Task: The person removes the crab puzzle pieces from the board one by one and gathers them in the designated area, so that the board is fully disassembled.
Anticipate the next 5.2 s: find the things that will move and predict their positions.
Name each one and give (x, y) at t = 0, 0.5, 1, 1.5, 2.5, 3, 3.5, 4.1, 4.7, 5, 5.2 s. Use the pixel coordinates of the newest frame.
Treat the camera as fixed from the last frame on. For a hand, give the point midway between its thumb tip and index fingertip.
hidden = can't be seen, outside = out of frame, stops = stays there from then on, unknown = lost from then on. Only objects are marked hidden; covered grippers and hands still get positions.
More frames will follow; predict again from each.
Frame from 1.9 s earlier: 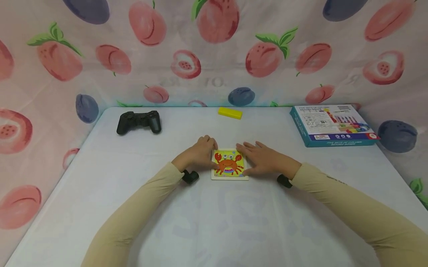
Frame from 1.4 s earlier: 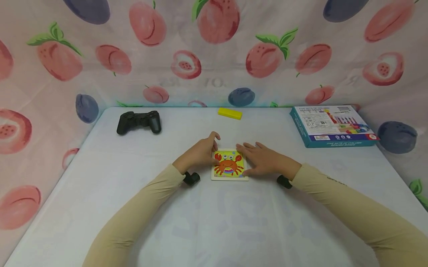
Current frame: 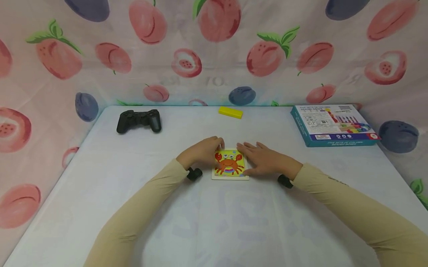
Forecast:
left hand: (224, 158) (226, 157) (225, 158) (218, 156) (217, 150) (215, 151) (214, 153) (215, 148) (217, 153) stops

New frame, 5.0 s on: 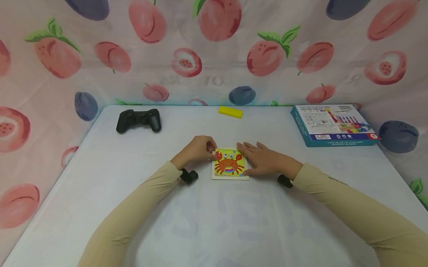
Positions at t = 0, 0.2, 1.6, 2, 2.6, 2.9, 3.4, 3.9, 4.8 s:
puzzle piece with red crab claw: (219, 154) (220, 153) (219, 154) (219, 155) (208, 148) (201, 141) (197, 136) (185, 141) (155, 150)
left hand: (217, 154) (218, 154) (218, 154) (218, 154) (208, 149) (201, 142) (197, 137) (185, 141) (154, 150)

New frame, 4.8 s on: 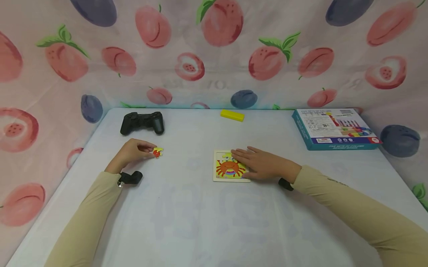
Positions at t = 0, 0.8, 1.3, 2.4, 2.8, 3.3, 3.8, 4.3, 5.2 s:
puzzle piece with crab eyes: (227, 156) (227, 156) (227, 156) (227, 156) (227, 156) (230, 155) (230, 154) (230, 154) (199, 148)
left hand: (157, 152) (158, 144) (158, 144) (224, 157) (225, 159) (226, 158) (228, 155) (230, 154) (199, 150)

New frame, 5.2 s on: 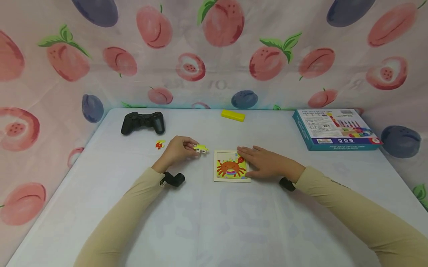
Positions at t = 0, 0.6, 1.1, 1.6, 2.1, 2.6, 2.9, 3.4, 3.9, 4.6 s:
puzzle piece with crab eyes: (200, 148) (173, 143) stops
left hand: (199, 150) (172, 144) (171, 144) (171, 144) (170, 144) (171, 141) (192, 144) (230, 160) (236, 161) (238, 160)

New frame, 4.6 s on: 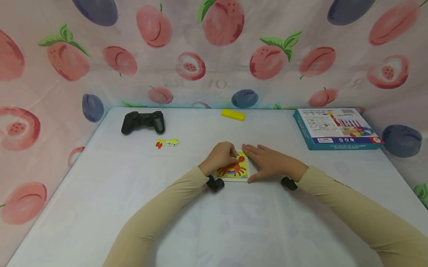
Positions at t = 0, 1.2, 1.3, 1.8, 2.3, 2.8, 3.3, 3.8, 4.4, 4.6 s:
puzzle piece with red crab claw: (241, 158) (241, 157) (241, 157) (237, 155) (210, 144) (184, 142) stops
left hand: (238, 160) (240, 156) (240, 156) (236, 154) (208, 143) (182, 141) stops

